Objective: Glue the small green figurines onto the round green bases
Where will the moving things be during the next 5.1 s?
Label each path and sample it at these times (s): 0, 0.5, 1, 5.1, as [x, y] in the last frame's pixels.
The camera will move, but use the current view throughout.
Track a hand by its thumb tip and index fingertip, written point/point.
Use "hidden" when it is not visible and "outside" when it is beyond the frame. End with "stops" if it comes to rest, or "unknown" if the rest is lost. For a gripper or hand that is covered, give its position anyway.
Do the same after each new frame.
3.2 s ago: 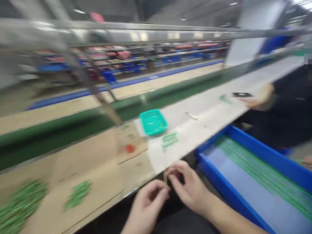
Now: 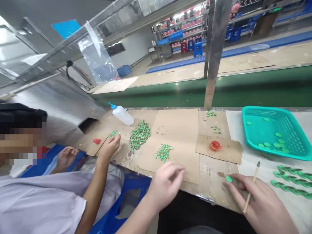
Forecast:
wooden-handled glue brush: [252, 188] [254, 190] [253, 189] [276, 182]
left hand: [182, 170]/[184, 172] [147, 110]/[145, 111] [153, 109]/[152, 109] [223, 200]/[234, 205]
right hand: [230, 186]/[232, 180] [235, 186]/[235, 184] [234, 183]/[234, 184] [245, 168]/[241, 163]

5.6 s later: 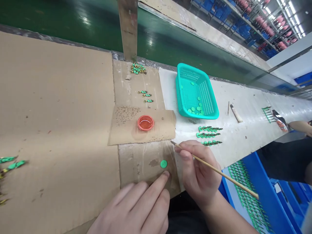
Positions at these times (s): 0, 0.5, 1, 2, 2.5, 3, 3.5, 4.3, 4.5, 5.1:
wooden-handled glue brush: [215, 170] [208, 200] [204, 196] [222, 187] [230, 145] [182, 110] [180, 110] [222, 194] [221, 193] [221, 191]
left hand: [160, 199]/[165, 197] [163, 200]/[165, 195] [162, 200]/[165, 195] [161, 199]/[165, 196] [158, 195]/[162, 197] [152, 194]/[158, 199] [152, 194]/[159, 197] [162, 197]/[164, 194] stops
right hand: [181, 153]/[179, 149] [183, 183]/[178, 181] [180, 180]/[175, 178] [187, 175]/[183, 172] [184, 141]/[180, 138] [153, 117]/[153, 128] [151, 116]/[153, 127] [180, 169]/[175, 176] stops

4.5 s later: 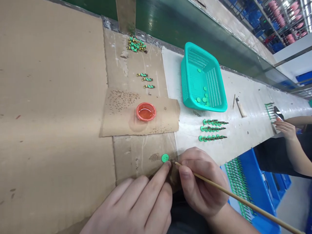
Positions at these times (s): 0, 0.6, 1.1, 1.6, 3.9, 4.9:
wooden-handled glue brush: [235, 196] [234, 194] [241, 184] [225, 177] [184, 176] [183, 175]
left hand: [161, 195]/[164, 190] [162, 194]/[165, 188] [160, 197]/[163, 190] [162, 193]/[166, 193] [159, 203]/[167, 193] [160, 202]/[169, 189]
right hand: [183, 165]/[180, 175] [185, 166]/[182, 174] [187, 164]/[187, 171] [189, 160]/[182, 159] [187, 177]/[188, 195] [182, 177]/[186, 196]

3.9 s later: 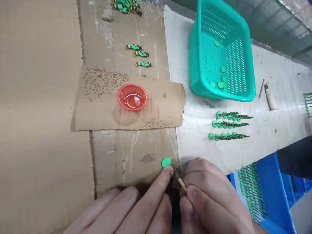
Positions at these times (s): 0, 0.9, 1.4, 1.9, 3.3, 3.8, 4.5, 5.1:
wooden-handled glue brush: [184, 187] [182, 183] [183, 183] [232, 209] [235, 231] [214, 176] [230, 173] [208, 169]
small green figurine: hidden hidden hidden hidden [162, 185] [160, 168] [163, 166] [167, 167]
right hand: [188, 186]/[187, 218] [182, 186]/[184, 216] [182, 187]/[188, 218] [195, 172]/[184, 171] [219, 187]/[210, 174] [208, 169]/[218, 177] [221, 172]/[234, 145] [219, 193]/[211, 198]

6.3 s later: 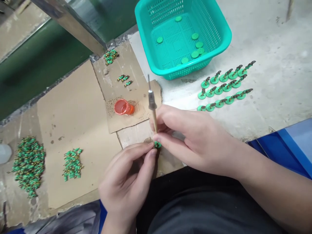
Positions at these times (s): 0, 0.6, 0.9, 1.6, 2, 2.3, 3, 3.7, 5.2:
wooden-handled glue brush: [154, 114] [146, 117] [144, 121] [137, 122] [152, 124] [147, 128] [176, 118] [171, 127] [169, 131]
round green base: [158, 144] hidden hidden hidden hidden hidden [157, 144] [152, 161] [151, 141]
small green figurine: [156, 146] hidden hidden hidden hidden hidden [153, 146] [137, 165] [146, 151]
left hand: [151, 151]/[154, 149] [152, 153]/[156, 148] [151, 153]/[155, 148] [152, 149]/[154, 147] [152, 152]/[155, 147] [152, 151]/[155, 148] [150, 149]/[152, 147] [137, 163]/[137, 161] [146, 164]/[147, 151]
right hand: [159, 136]/[155, 142] [160, 140]/[149, 145] [159, 140]/[141, 139] [158, 139]/[141, 144] [164, 144]/[153, 150] [161, 143]/[143, 148] [169, 138]/[173, 142] [168, 145]/[173, 149] [168, 161]/[177, 155]

